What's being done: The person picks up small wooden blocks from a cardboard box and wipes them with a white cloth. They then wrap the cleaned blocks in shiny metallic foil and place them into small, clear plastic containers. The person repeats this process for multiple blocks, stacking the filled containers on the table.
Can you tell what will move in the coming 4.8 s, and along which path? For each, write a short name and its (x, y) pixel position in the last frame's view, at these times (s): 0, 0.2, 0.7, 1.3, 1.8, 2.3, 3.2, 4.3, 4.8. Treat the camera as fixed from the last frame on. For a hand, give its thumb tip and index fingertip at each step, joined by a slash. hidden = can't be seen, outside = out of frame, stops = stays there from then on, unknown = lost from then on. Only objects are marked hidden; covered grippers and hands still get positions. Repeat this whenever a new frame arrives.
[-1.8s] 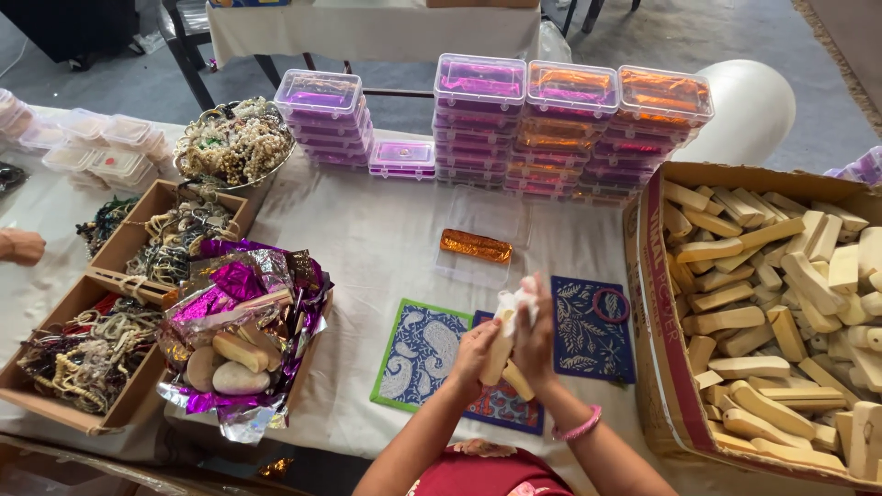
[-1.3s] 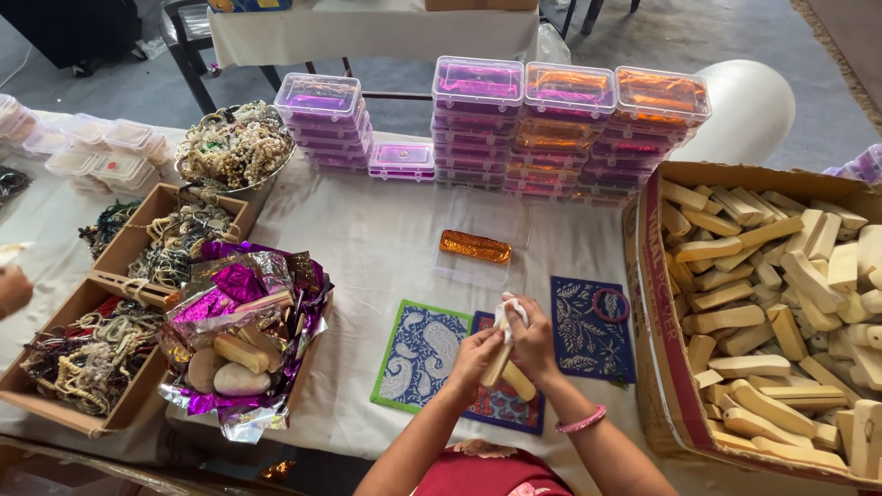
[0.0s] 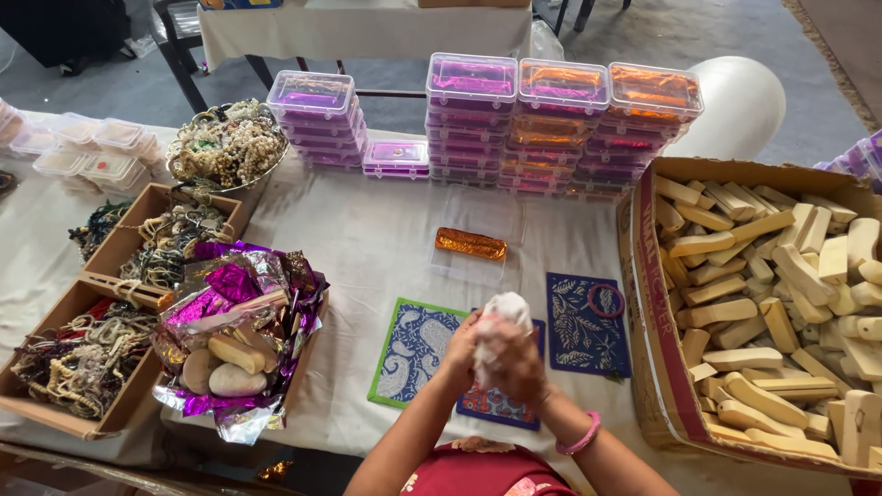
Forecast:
white cloth: (502, 325) (514, 323) (513, 321) (489, 346) (518, 302) (478, 341) (487, 361) (497, 313) (512, 342)
pale wooden block: (486, 369) (484, 371) (476, 346) (466, 317) (504, 336) (481, 316) (459, 327) (453, 351) (447, 334)
pale wooden block: (517, 380) (517, 380) (517, 380) (517, 380) (517, 380) hidden hidden hidden (498, 343)
left hand: (486, 323)/(498, 315) (490, 334)/(506, 329) (488, 327)/(506, 325) (466, 299)/(463, 284) (512, 323)/(514, 312) (464, 308)/(474, 298) (447, 307)/(455, 303) (493, 331)/(499, 326) (469, 341)/(457, 317)
right hand: (494, 343)/(496, 326) (484, 351)/(486, 329) (481, 354)/(483, 331) (482, 340)/(477, 326) (522, 292)/(509, 287) (478, 334)/(480, 314) (486, 364)/(479, 348) (510, 314)/(502, 312) (510, 356)/(507, 338)

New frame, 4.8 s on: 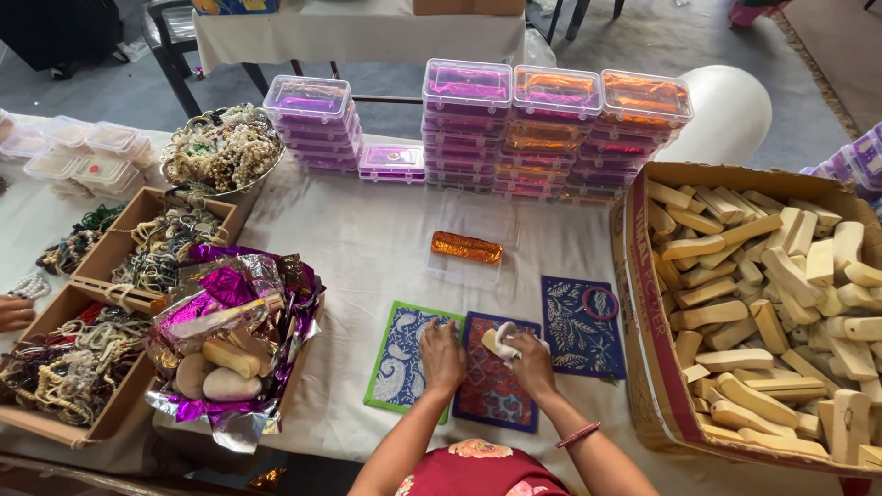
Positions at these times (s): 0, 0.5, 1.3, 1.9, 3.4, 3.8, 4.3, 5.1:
white cloth: (507, 342) (500, 304) (499, 300) (515, 303) (511, 335) (491, 334) (482, 350) (508, 326)
pale wooden block: (442, 335) (496, 358) (494, 315) (507, 334) (484, 353) hidden hidden (491, 368)
pale wooden block: (493, 343) hidden hidden (525, 362) (525, 362) (525, 362) (525, 362) hidden
left hand: (464, 342)/(452, 318) (497, 323)/(505, 313) (491, 316)/(489, 297) (515, 336)/(514, 318) (491, 322)/(500, 315) (492, 322)/(510, 325) (480, 318)/(489, 312) (498, 333)/(505, 330)
right hand: (505, 355)/(502, 338) (513, 300)/(504, 292) (509, 314)/(505, 304) (527, 293)/(519, 280) (518, 313)/(520, 294) (473, 337)/(481, 308) (468, 360)/(468, 337) (503, 324)/(505, 311)

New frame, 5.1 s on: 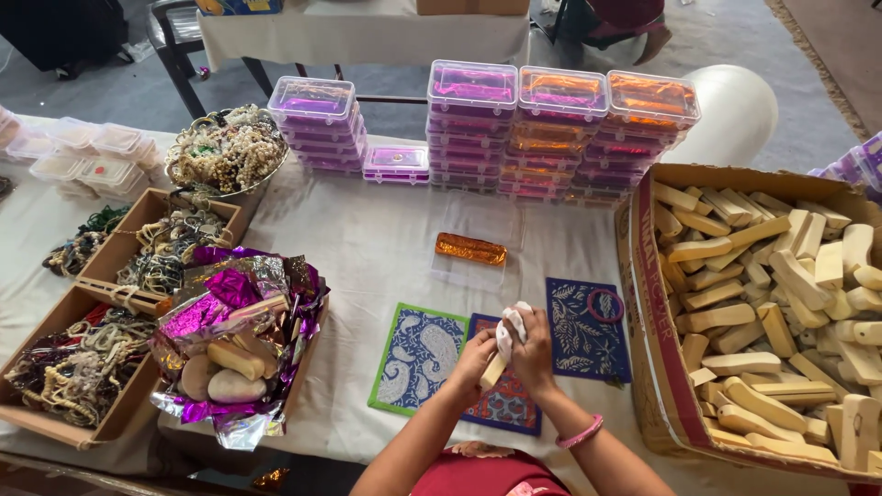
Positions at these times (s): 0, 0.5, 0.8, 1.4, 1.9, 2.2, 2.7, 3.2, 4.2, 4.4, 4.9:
white cloth: (510, 328) (517, 329) (507, 363) (496, 355) (515, 354) (491, 372) (502, 352) (495, 326) (517, 342) (496, 351) (527, 334)
pale wooden block: (493, 369) (492, 362) (459, 335) (456, 336) (454, 337) (453, 338) (475, 363) (486, 379) (482, 335) (487, 339) (499, 348)
pale wooden block: hidden hidden (503, 345) (474, 355) (500, 389) (499, 401) (487, 373) (495, 383) (494, 335) (497, 342) (505, 360)
left hand: (500, 335)/(507, 332) (496, 336)/(498, 328) (463, 343)/(454, 324) (477, 326)/(474, 315) (476, 360)/(474, 332) (465, 353)/(457, 325) (475, 334)/(480, 324) (489, 343)/(506, 344) (489, 349)/(472, 307) (486, 371)/(478, 324) (486, 374)/(485, 327)
right hand: (505, 326)/(507, 312) (510, 331)/(515, 313) (501, 374)/(504, 341) (489, 353)/(485, 341) (508, 359)/(509, 338) (484, 391)/(488, 358) (488, 354)/(493, 343) (482, 328)/(484, 314) (509, 359)/(505, 331) (491, 378)/(492, 349) (524, 340)/(525, 322)

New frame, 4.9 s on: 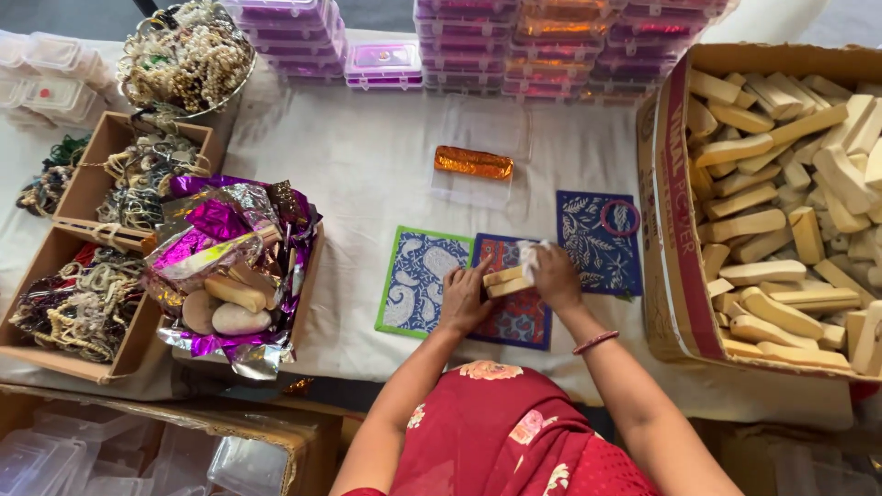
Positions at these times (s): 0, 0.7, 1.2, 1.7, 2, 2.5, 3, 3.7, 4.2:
white cloth: (532, 259) (544, 247) (545, 267) (519, 275) (525, 271) (527, 259) (517, 244) (518, 222) (509, 219)
pale wooden block: (503, 276) (509, 275) (506, 277) (497, 267) (518, 293) hidden hidden (497, 289) (495, 279)
pale wooden block: (509, 287) (514, 286) (512, 290) (493, 280) (516, 305) hidden hidden (510, 297) (506, 286)
left hand: (490, 301)/(488, 255) (493, 301)/(482, 258) (499, 305)/(482, 283) (520, 330)/(500, 301) (499, 290)/(513, 260) (513, 269)/(529, 272) (496, 261)/(512, 257) (493, 259)/(508, 246) (489, 258)/(499, 242)
right hand: (528, 265)/(530, 247) (543, 255)/(544, 239) (527, 296)/(530, 270) (514, 288)/(521, 271) (521, 287)/(522, 272) (501, 276)/(514, 249) (482, 278)/(489, 249) (513, 235)/(526, 201) (512, 220)/(511, 202)

